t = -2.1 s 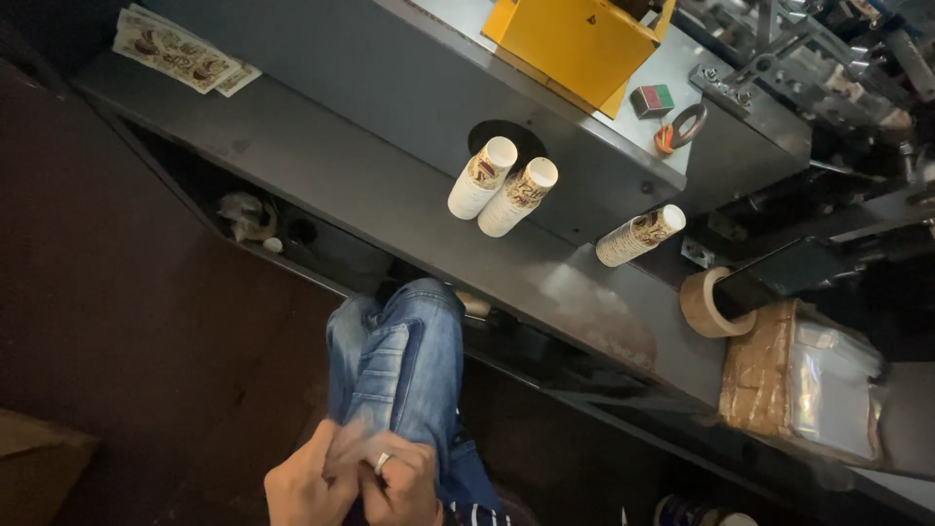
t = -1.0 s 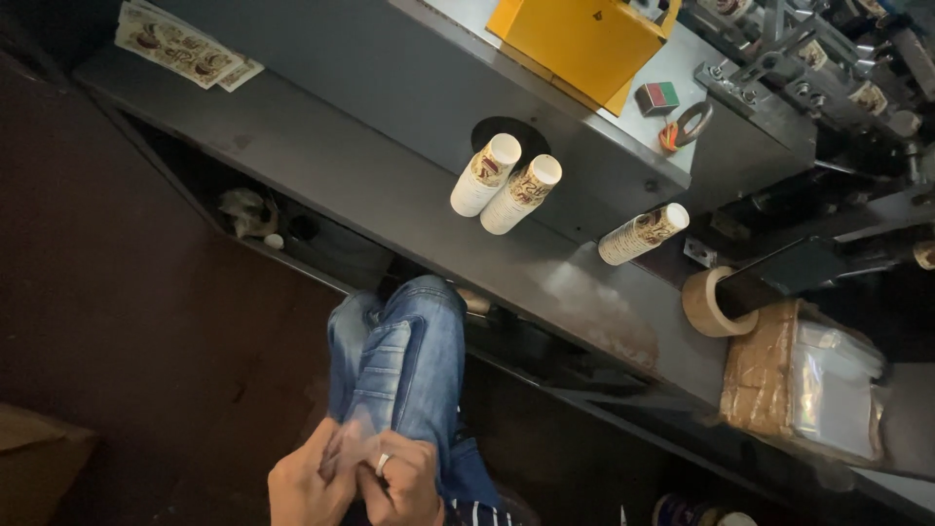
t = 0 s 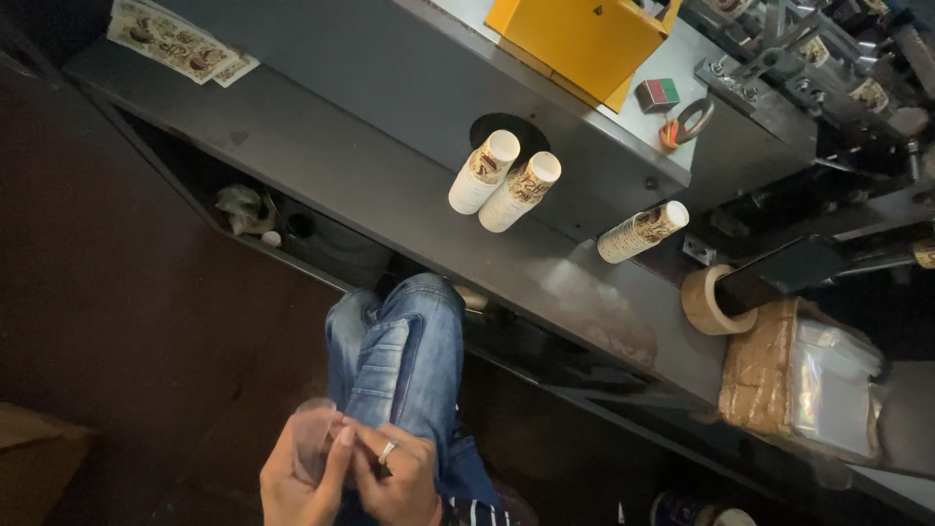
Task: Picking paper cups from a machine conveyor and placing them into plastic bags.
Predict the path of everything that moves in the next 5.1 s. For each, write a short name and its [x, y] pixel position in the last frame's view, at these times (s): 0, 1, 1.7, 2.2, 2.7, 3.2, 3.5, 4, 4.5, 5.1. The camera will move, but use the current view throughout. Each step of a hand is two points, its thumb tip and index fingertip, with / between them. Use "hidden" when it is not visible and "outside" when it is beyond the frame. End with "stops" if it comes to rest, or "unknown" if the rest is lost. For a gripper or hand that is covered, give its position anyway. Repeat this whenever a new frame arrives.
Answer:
clear plastic bag: [317, 435] [345, 446] [346, 438] [345, 426] [330, 430] [345, 428] [349, 423] [357, 421] [344, 432] [334, 437]
left hand: [345, 431]/[338, 418] [349, 439]/[353, 415] [343, 436]/[342, 411] [342, 433]/[342, 410] [344, 420]/[325, 399] [344, 427]/[336, 398] [345, 420]/[341, 400] [343, 432]/[341, 402] [341, 426]/[335, 400] [341, 429]/[326, 402]
right hand: [353, 443]/[349, 417] [346, 454]/[355, 441] [356, 458]/[354, 444] [359, 466]/[357, 459] [346, 453]/[348, 445] [351, 466]/[350, 453] [356, 475]/[355, 465] [353, 474]/[364, 469] [348, 466]/[351, 457] [346, 463]/[348, 453]

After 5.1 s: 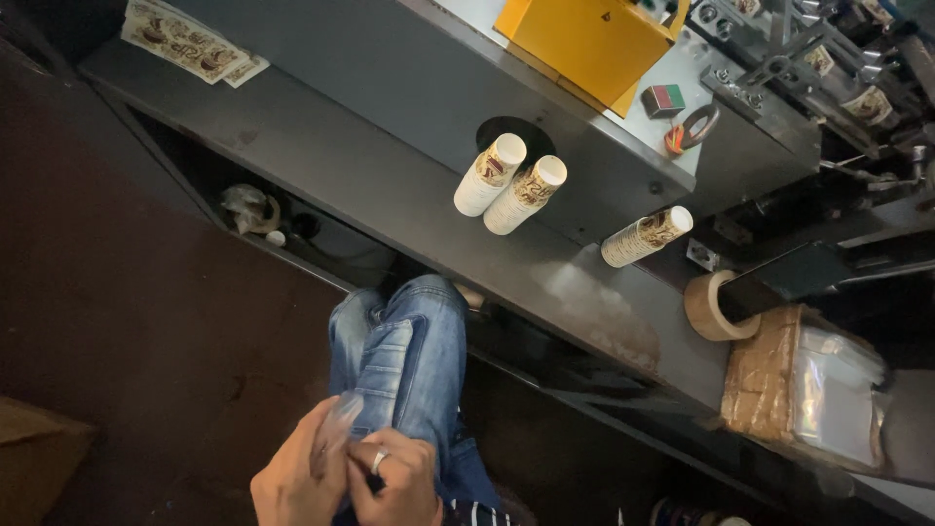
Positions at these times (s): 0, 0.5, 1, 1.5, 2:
left hand: [341, 426]/[327, 400] [341, 429]/[337, 404] [341, 427]/[334, 405] [345, 432]/[338, 411] [347, 426]/[344, 414]

